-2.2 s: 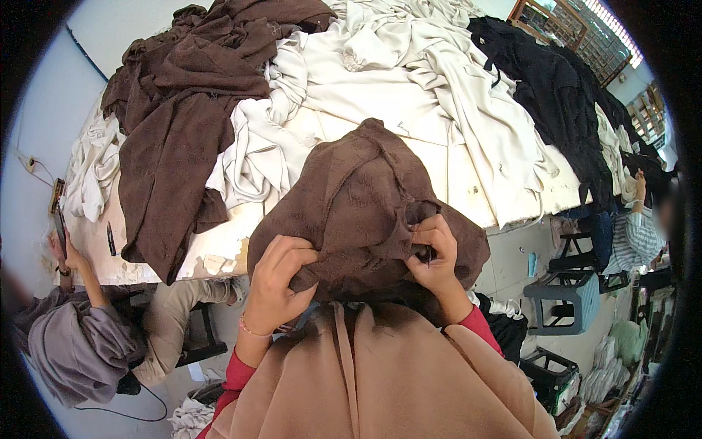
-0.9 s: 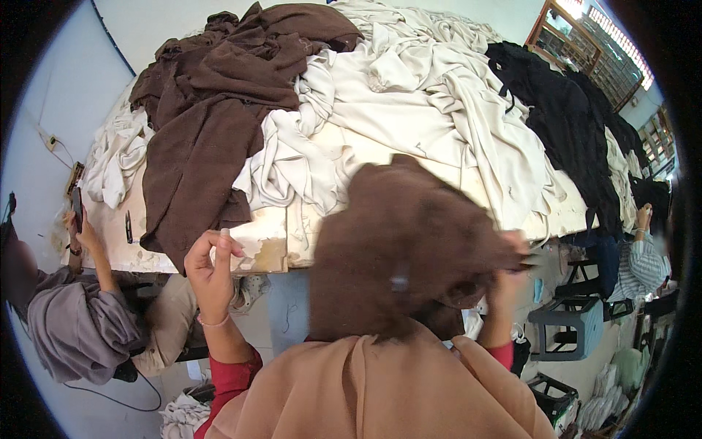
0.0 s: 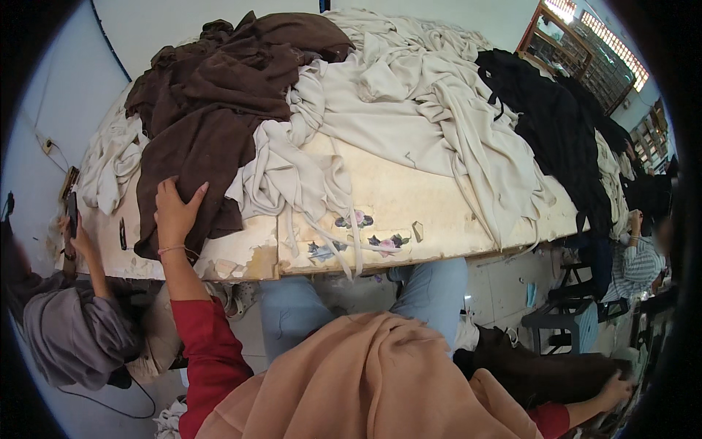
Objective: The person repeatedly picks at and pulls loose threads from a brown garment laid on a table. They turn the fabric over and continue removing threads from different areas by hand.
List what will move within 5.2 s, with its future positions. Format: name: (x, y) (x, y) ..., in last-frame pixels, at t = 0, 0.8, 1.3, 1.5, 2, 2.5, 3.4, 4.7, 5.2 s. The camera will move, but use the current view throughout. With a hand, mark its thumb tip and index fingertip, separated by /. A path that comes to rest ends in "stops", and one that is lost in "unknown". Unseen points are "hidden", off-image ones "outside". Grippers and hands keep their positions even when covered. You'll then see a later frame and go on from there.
brown garment: (537, 373) (525, 346) stops
brown garment: (206, 130) (272, 173) (314, 163) (334, 152) (344, 142) (370, 122) (343, 107) (377, 137) (322, 126)
brown garment: hidden (414, 239) (488, 229) (502, 216) (282, 173) (282, 173) (282, 173) (277, 170) (269, 178)
small black thread snips: hidden (441, 254) (553, 232) (522, 238) (410, 254) hidden hidden hidden (437, 208)
left hand: (192, 183)/(177, 179) (411, 316)/(410, 306) (235, 224)/(217, 198) (240, 224)/(216, 191) (336, 231)/(330, 186) (309, 231)/(305, 193) (342, 224)/(332, 181) (364, 191)/(374, 163) (349, 255)/(366, 230)
right hand: (612, 368)/(625, 366) (426, 253)/(431, 213) (545, 222)/(546, 218) (565, 223)/(573, 219) (410, 259)/(406, 241) (545, 202)/(545, 198) (406, 155)/(401, 135) (570, 279)/(580, 284) (429, 220)/(411, 173)

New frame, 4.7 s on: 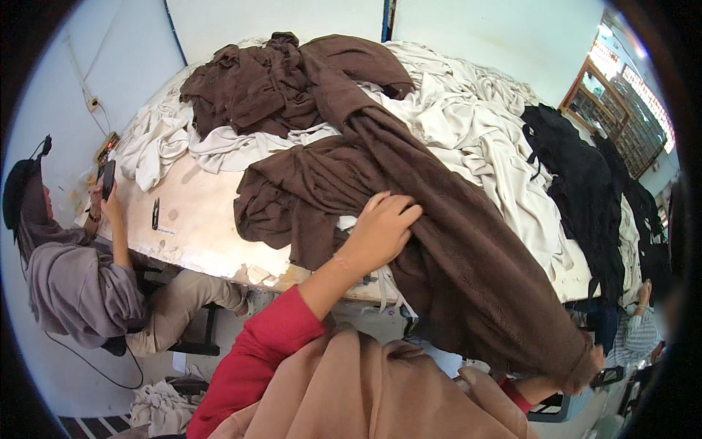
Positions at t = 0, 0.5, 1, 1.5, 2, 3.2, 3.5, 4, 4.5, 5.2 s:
brown garment: (422, 181) (384, 168) (403, 33) (420, 103) stops
brown garment: (329, 195) (321, 203) (321, 203) (375, 211) (415, 225) (388, 217) (404, 221) (423, 205) (402, 172) (398, 176)
small black thread snips: hidden (466, 259) (428, 217) (395, 184) hidden (472, 308) (508, 279) (529, 255) (548, 231) (440, 306)
left hand: (403, 231)/(417, 207) (380, 287)/(400, 268) (303, 263)/(294, 245) (303, 263)/(296, 245) (312, 223)/(305, 198) (233, 141)/(234, 121) (383, 152)/(385, 138) (402, 121)/(395, 104) (301, 226)/(317, 215) (379, 295)/(391, 270)
right hand: (572, 342)/(580, 347) (456, 268)/(449, 223) outside (395, 187)/(396, 169) (571, 298)/(569, 285) (464, 312)/(454, 289) (494, 276)/(506, 260) (541, 168)/(538, 159) (537, 234)/(545, 214) (422, 305)/(424, 286)

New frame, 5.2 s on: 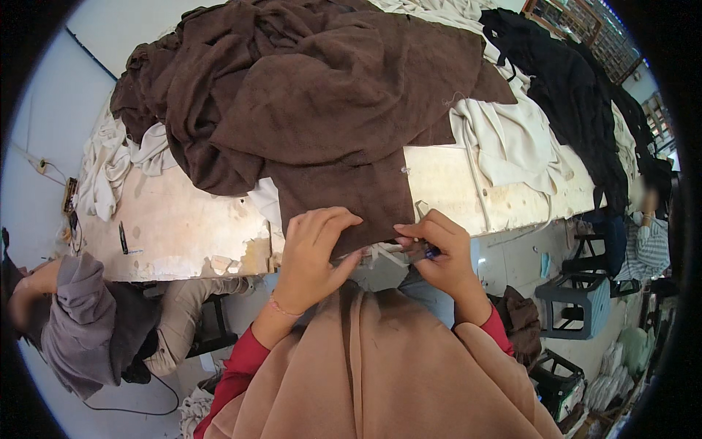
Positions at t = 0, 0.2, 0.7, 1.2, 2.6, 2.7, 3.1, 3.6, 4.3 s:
small black thread snips: (426, 249) (434, 258) (391, 247) (411, 254) (448, 231) (430, 226) (434, 238) (425, 249) (403, 249)
left hand: (350, 252)/(354, 222) (348, 252)/(355, 238) (358, 260)/(361, 253) (353, 258)/(358, 248) (357, 254)/(358, 248) (357, 249)/(358, 243) (364, 245)/(363, 240) stops
right hand: (404, 252)/(400, 230) (412, 265)/(411, 241) (386, 256)/(397, 244) (394, 267)/(407, 238) (416, 235)/(408, 226) (411, 228)/(403, 218) (395, 258)/(395, 242) (395, 253)/(400, 241) (394, 265)/(409, 240)

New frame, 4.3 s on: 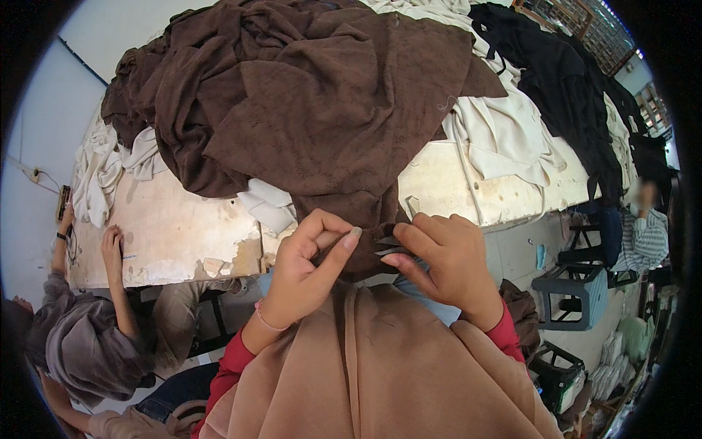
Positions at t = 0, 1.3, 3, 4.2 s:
small black thread snips: (393, 246) (457, 236) (416, 231) (395, 232)
left hand: (352, 239)/(349, 234) (345, 235)/(342, 232) (343, 236)/(342, 231) (337, 227)/(339, 222)
right hand: (385, 261)/(399, 237) (424, 261)/(421, 239) (381, 228)/(384, 232) (384, 245)/(394, 225)

